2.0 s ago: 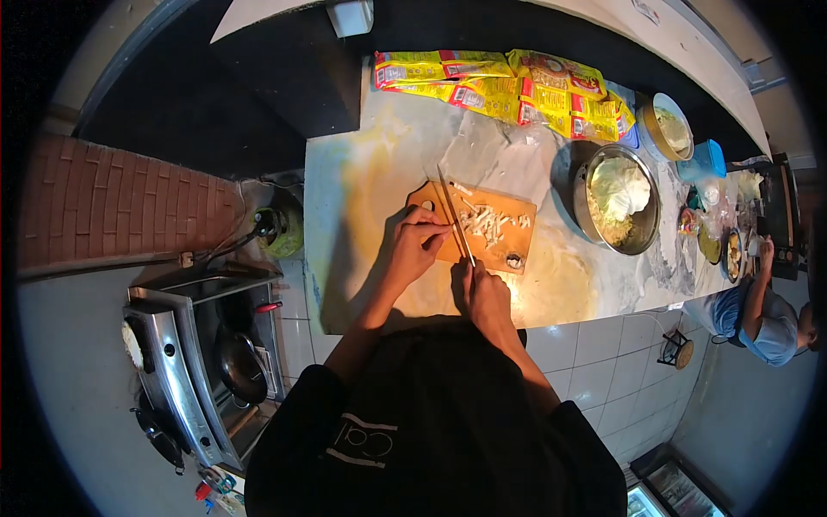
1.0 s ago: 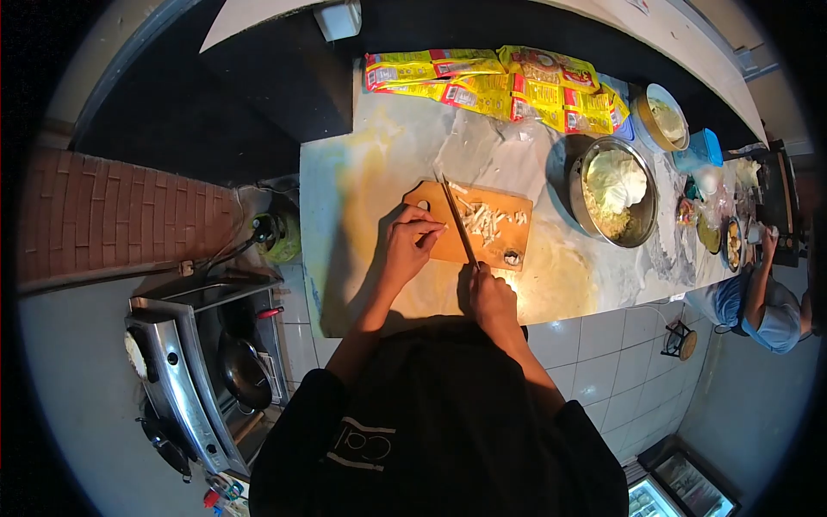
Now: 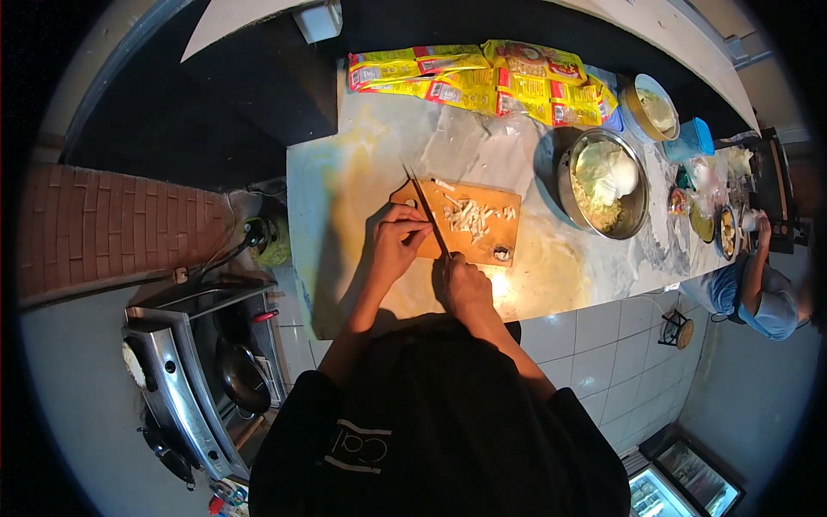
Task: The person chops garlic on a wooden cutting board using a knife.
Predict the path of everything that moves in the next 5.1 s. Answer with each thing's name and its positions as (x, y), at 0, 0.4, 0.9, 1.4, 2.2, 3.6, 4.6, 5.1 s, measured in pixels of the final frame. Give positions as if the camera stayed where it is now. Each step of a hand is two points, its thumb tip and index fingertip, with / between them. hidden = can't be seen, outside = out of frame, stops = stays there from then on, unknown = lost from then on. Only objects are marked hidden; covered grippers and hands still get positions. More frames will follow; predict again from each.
kitchen knife: (430, 216) (456, 216) (490, 215) (491, 211) (435, 237) (436, 224) (431, 229) (438, 226)
left hand: (430, 226)/(430, 218) (436, 227)/(434, 219) (443, 208)/(452, 198) (442, 213)/(442, 207) (421, 221)/(421, 213) (419, 229)/(409, 208) stops
right hand: (447, 259)/(456, 263) (473, 269)/(481, 271) (502, 267)/(505, 272) (503, 264)/(506, 269) (461, 284)/(467, 281) (458, 268)/(465, 270) (455, 273)/(463, 274) (464, 274)/(470, 277)

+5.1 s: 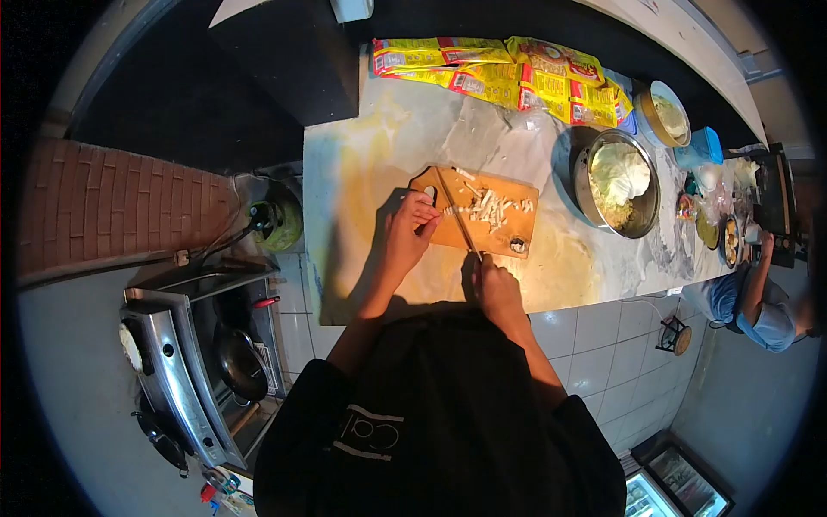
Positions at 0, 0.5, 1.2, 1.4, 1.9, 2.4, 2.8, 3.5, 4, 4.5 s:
kitchen knife: (456, 215) (460, 212) (474, 195) (465, 211) (462, 212) (467, 211) (469, 211) (483, 196) (482, 197) (463, 213)
left hand: (436, 214)/(429, 199) (439, 215)/(434, 196) (442, 214)/(435, 195) (444, 211)/(435, 193) (444, 211)/(437, 193) (446, 212)/(438, 193) (445, 214)/(440, 195) (449, 219)/(446, 201) (440, 209)/(438, 192) (440, 209)/(439, 194)

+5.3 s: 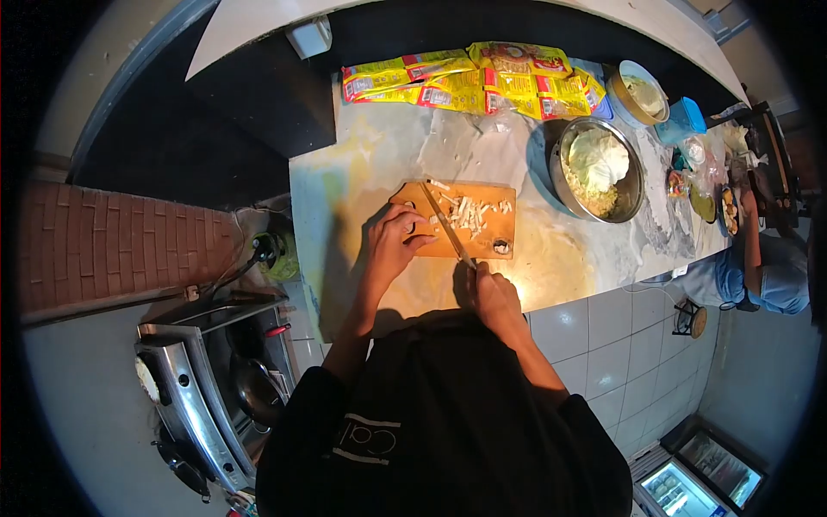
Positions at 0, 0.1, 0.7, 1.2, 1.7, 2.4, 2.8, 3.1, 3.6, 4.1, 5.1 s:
kitchen knife: (446, 224) (455, 213) (450, 222) (450, 223) (450, 222) (462, 214) (511, 211) (563, 227) (554, 225) (537, 213) (502, 183)
left hand: (432, 235)/(423, 218) (432, 234)/(423, 217) (433, 234)/(427, 219) (435, 228)/(433, 214) (438, 224)/(436, 212) (438, 221)/(438, 210) (464, 226)/(460, 211) (536, 292)/(547, 275) (521, 294)/(530, 281) (508, 250)/(508, 244) (470, 234)/(468, 228)
right hand: (473, 269)/(482, 274) (475, 267)/(484, 271) (474, 266)/(481, 271) (474, 269)/(481, 270) (478, 263)/(487, 267) (483, 266)/(493, 271) (526, 263)/(531, 269) (567, 276)/(568, 281) (559, 278)/(560, 280) (544, 266)/(547, 273) (504, 234)/(513, 232)

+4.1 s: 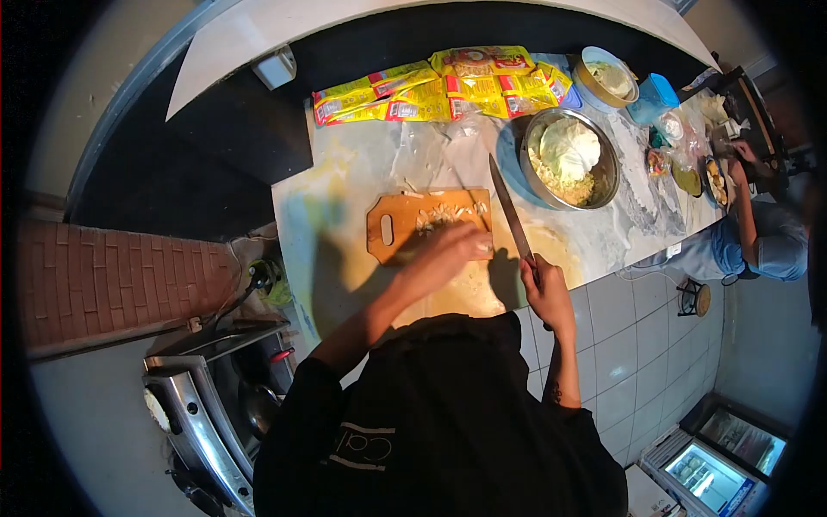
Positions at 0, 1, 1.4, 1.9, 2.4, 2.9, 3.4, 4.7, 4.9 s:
kitchen knife: (509, 209) (474, 185) (486, 182) (439, 209) (418, 234) (439, 209) (429, 179) (411, 225) (410, 225)
small garlic piece: hidden hidden hidden (395, 205) (392, 218) (415, 224) (416, 216) (400, 221) (399, 221)
left hand: (482, 248)/(482, 243) (445, 239)/(443, 233) (446, 252)/(442, 243) (395, 208)/(392, 200) (394, 225)/(392, 209) (415, 229)/(417, 219) (417, 218)/(426, 214) (401, 222)/(396, 218) (401, 223)/(395, 217)
right hand: (523, 261)/(528, 267) (481, 235)/(490, 232) (486, 228)/(492, 228) (452, 254)/(462, 255) (447, 281)/(451, 275) (447, 257)/(457, 257) (431, 234)/(431, 229) (437, 270)/(442, 267) (435, 270)/(440, 266)

